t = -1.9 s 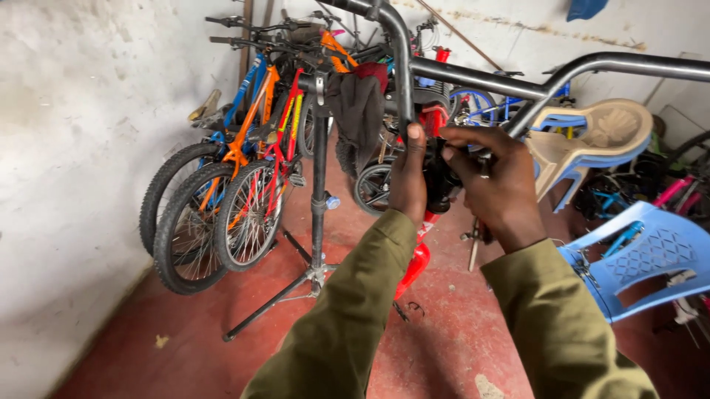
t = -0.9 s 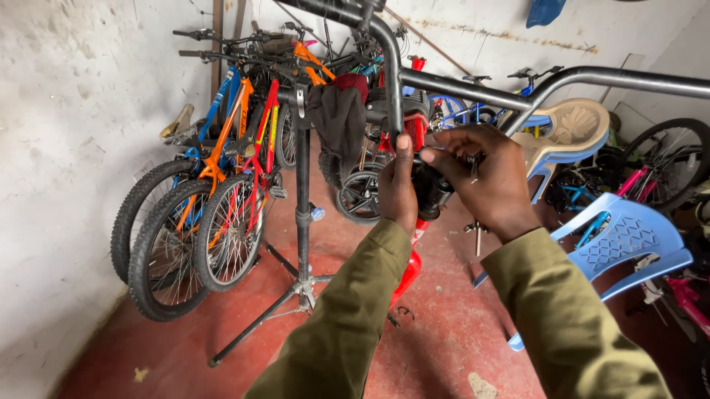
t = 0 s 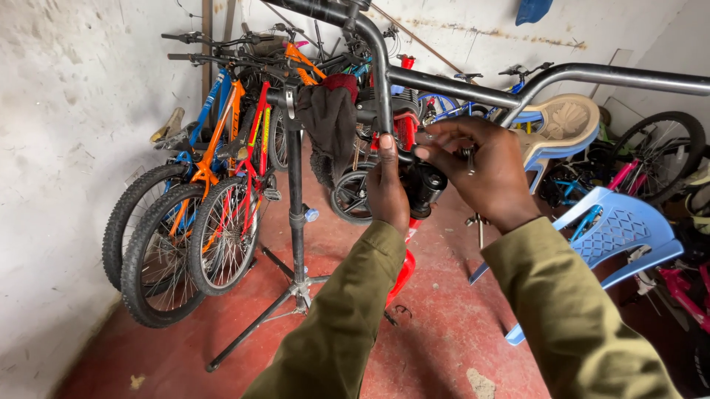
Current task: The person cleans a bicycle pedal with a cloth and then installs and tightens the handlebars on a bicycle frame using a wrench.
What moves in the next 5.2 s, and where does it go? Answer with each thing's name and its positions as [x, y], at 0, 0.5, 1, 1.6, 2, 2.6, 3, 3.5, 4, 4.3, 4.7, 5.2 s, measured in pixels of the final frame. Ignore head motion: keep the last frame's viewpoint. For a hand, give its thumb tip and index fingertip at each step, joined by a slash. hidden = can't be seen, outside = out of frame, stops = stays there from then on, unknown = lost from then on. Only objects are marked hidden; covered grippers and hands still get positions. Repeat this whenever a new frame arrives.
black BMX handlebar: [450, 88] [452, 87] [449, 85] [453, 83] [453, 83] [451, 81] [466, 83] [477, 88] [472, 86] [478, 89] [483, 91] [511, 95]
red folding hex key multi-tool: [479, 216] [483, 218] [472, 211] [472, 215] [480, 211] [484, 176] [500, 112] [503, 113] [497, 112] [490, 116] [492, 120] [503, 137]
small metal stem bolt: [419, 147] [420, 154] [423, 149] [431, 148] [441, 142] [422, 118] [450, 152] [413, 135] hidden hidden hidden hidden
left hand: [388, 142]/[416, 158] [390, 143]/[417, 161] [388, 136]/[410, 160] [403, 147]/[399, 150] [434, 141]/[433, 135] [418, 124]/[420, 106] [432, 146]/[445, 144] [410, 144]/[436, 120] [474, 151]/[473, 143] [472, 152]/[472, 145] [473, 155]/[472, 147] [475, 166]/[477, 157]
right hand: [421, 153]/[424, 136] [425, 154]/[419, 143] [426, 136]/[424, 130] [446, 136]/[442, 138] [453, 124]/[443, 134] [501, 77]/[471, 103] outside/[499, 24] outside/[497, 30] outside/[499, 32] outside/[498, 41] [511, 3]/[499, 49] [540, 3]/[503, 84]

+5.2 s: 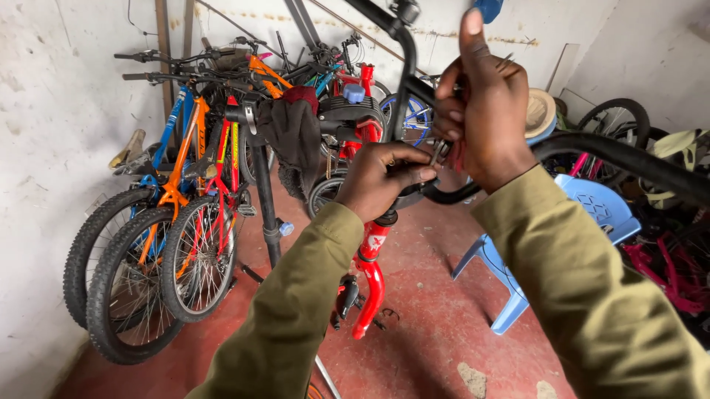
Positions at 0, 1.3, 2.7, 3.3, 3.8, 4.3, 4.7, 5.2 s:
black BMX handlebar: [455, 107] [434, 104] [370, 103] [370, 103] [371, 102] [360, 105] [369, 102] [371, 99]
red folding hex key multi-tool: [451, 150] [422, 191] [450, 207] [435, 195] [426, 202] [448, 212] [442, 201] [433, 186]
left hand: [434, 175]/[435, 166] [427, 161]/[433, 162] [378, 162]/[356, 163] [358, 141]/[374, 158] [367, 156]/[376, 166] [352, 156]/[364, 172] [350, 140]/[361, 156] [356, 147]/[362, 159]
right hand: [469, 20]/[446, 98] [427, 169]/[436, 150] [403, 146]/[417, 154] [386, 152]/[402, 158] [388, 153]/[406, 157] [382, 134]/[398, 153] [379, 140]/[407, 146] [386, 144]/[404, 132]

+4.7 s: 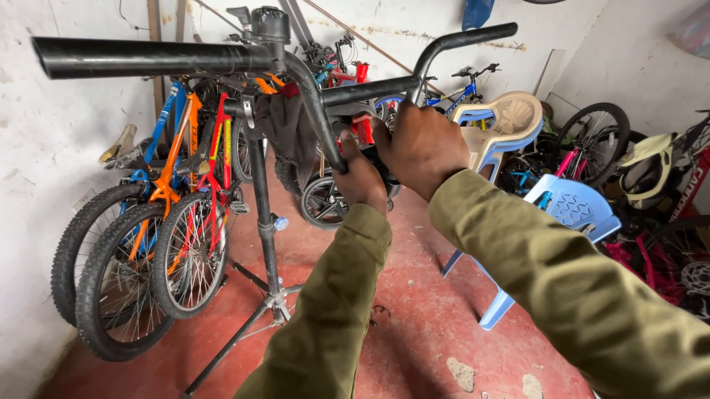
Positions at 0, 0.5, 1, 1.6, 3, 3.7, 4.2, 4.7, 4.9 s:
black BMX handlebar: [368, 91] [370, 88] [390, 91] [410, 93] [405, 84] [399, 81] [413, 85] stops
red folding hex key multi-tool: [437, 182] [429, 168] [421, 153] [436, 143] [437, 120] [436, 116] [465, 109] [453, 103] [453, 119]
left hand: [351, 126]/[360, 143] [356, 133]/[360, 147] [385, 142]/[394, 154] [373, 117]/[378, 153] [418, 121]/[425, 129] [431, 134]/[436, 127] [425, 142]/[429, 118] [427, 141]/[439, 119] [428, 145]/[440, 118]
right hand: [379, 125]/[405, 132] [386, 128]/[402, 118] [396, 134]/[403, 130] [432, 157]/[440, 146] [483, 25]/[456, 79] [452, 29]/[451, 84] [483, 52]/[472, 99] [441, 49]/[442, 87] [479, 53]/[470, 94]

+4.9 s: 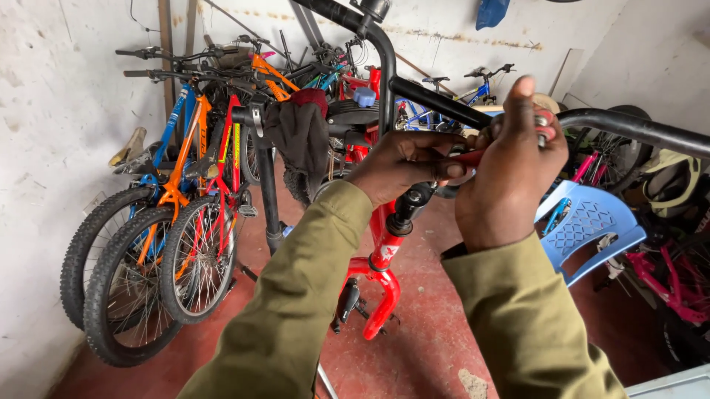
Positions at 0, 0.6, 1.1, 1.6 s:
black BMX handlebar: [448, 107] [441, 103] [488, 118] [489, 131]
red folding hex key multi-tool: [490, 149] [472, 145] [469, 127] [473, 132]
left hand: [459, 174]/[471, 143] [457, 169]/[458, 157] [474, 170]/[450, 152] [464, 161]/[468, 135]
right hand: [530, 77]/[516, 124] [426, 88]/[459, 132] [484, 50]/[484, 73] [478, 68]/[469, 77]

